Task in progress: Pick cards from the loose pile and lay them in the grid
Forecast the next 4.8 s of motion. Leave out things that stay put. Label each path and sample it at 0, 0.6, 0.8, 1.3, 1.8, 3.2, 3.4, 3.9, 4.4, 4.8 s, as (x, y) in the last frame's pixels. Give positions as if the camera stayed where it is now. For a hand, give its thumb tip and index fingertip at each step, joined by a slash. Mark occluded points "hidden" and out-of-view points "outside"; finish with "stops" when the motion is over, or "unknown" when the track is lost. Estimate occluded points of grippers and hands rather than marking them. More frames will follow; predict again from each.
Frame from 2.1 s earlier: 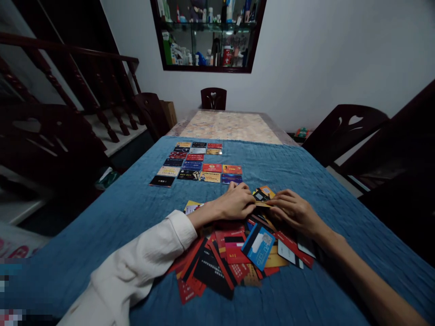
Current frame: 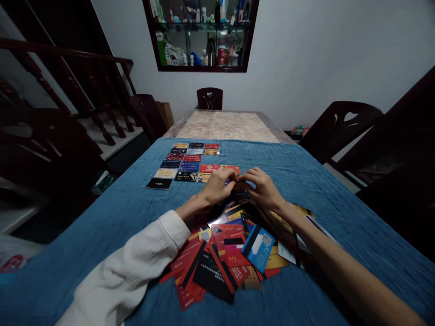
gold card: (240, 181) (225, 187) (221, 188) (220, 188) (222, 186) (212, 155) (211, 152) stops
left hand: (233, 182)/(236, 183) (210, 191)/(223, 182) (210, 190)/(220, 185) (208, 192)/(218, 183) (210, 189)/(219, 179) (207, 164)/(209, 158) (206, 161)/(208, 156) (205, 156)/(207, 155) stops
right hand: (240, 182)/(234, 182) (236, 187)/(228, 183) (235, 189)/(227, 185) (235, 190)/(225, 184) (232, 193)/(225, 179) (223, 164)/(220, 156) (221, 161)/(219, 154) (219, 157)/(218, 153) stops

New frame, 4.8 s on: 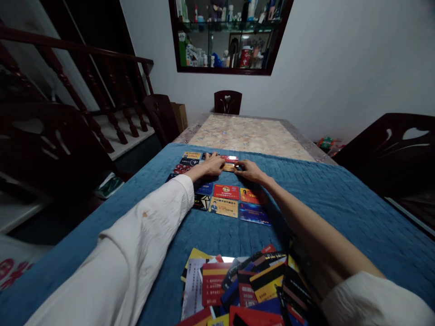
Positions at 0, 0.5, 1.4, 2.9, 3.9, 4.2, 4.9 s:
black card with light text: hidden hidden hidden hidden (274, 272) (268, 272) (262, 250)
left hand: (219, 171)/(222, 171) (219, 171)/(224, 171) (227, 173)/(229, 177) (283, 294)/(297, 290) (255, 289)/(262, 288) (245, 280)/(258, 281) (242, 248)/(257, 249)
right hand: (235, 172)/(233, 168) (233, 171)/(232, 168) (246, 176)/(241, 173) (292, 251)/(284, 251) (288, 310)/(271, 280) (286, 295)/(273, 283) (283, 259)/(267, 249)

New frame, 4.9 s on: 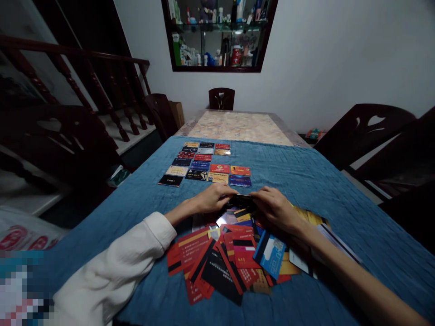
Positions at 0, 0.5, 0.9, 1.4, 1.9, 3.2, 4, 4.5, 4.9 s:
black card with light text: (243, 197) (241, 195) (241, 195) (239, 189) (234, 182) (209, 146) stops
left hand: (229, 198)/(240, 198) (229, 198)/(242, 191) (228, 197)/(241, 189) (229, 194)/(239, 182) (223, 191)/(231, 175) (201, 153)/(204, 146) (200, 146)/(202, 143) (200, 147)/(202, 146) (199, 149)/(202, 148)
right hand: (255, 200)/(246, 198) (253, 199)/(246, 192) (253, 201)/(244, 189) (249, 197)/(243, 181) (244, 191)/(237, 176) (217, 153)/(213, 145) (215, 147)/(211, 142) (214, 148)/(211, 144) (214, 150)/(211, 146)

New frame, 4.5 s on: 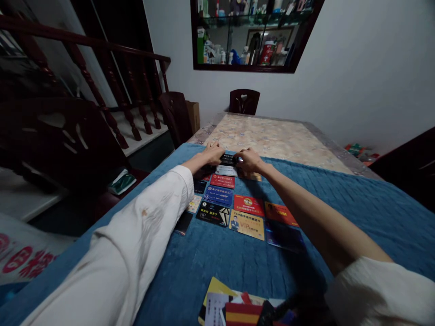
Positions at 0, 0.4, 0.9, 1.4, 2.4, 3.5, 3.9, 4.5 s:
left hand: (218, 161)/(221, 160) (217, 163)/(221, 162) (218, 163)/(222, 162) (217, 160)/(222, 159) (217, 172)/(218, 175) (231, 195)/(234, 201) (266, 246)/(268, 249) (330, 299)/(354, 307)
right hand: (237, 165)/(233, 158) (236, 165)/(232, 159) (237, 165)/(233, 160) (238, 164)/(234, 157) (231, 174)/(232, 172) (253, 185)/(248, 186) (291, 223)/(283, 222) (360, 279)/(347, 271)

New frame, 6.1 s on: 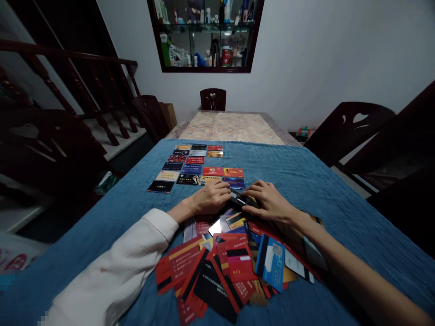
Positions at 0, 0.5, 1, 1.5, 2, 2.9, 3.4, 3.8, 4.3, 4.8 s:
black card with white pattern: (238, 198) (233, 193) (231, 192) (230, 192) (229, 191) (232, 186) (236, 170) (237, 160) stops
left hand: (229, 198)/(230, 202) (221, 192)/(225, 194) (219, 191)/(225, 190) (219, 193)/(229, 188) (221, 196)/(229, 188) (220, 190)/(229, 181) (227, 179)/(234, 164) (228, 169)/(232, 158) (228, 167)/(231, 161) (225, 167)/(227, 164)
right hand: (242, 208)/(240, 199) (245, 197)/(236, 192) (245, 196)/(234, 185) (244, 198)/(234, 186) (244, 196)/(233, 184) (247, 195)/(237, 176) (245, 180)/(240, 163) (243, 169)/(240, 156) (244, 168)/(239, 157) (242, 168)/(237, 160)

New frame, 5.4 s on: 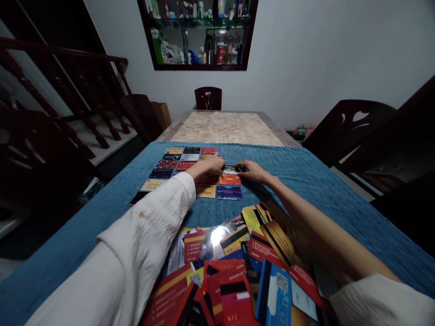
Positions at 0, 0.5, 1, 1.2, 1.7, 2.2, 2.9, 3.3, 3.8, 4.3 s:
light blue card with black stripe: (275, 294) (275, 294) (275, 294) (275, 294) (275, 294) (275, 294) (274, 290) (257, 249) (251, 245) (250, 235)
left hand: (220, 173)/(222, 170) (221, 172)/(223, 172) (222, 171)/(222, 171) (222, 173)/(225, 170) (229, 188)/(239, 184) (240, 219)/(252, 213) (273, 322)/(285, 292) (245, 267)/(259, 266) (243, 268)/(246, 249) (231, 244)/(236, 244)
right hand: (238, 173)/(233, 168) (238, 173)/(233, 169) (240, 171)/(235, 168) (242, 172)/(237, 168) (251, 185)/(246, 181) (261, 207)/(254, 206) (267, 228)/(257, 226) (265, 246)/(251, 236) (261, 257)/(246, 234) (262, 240)/(248, 235)

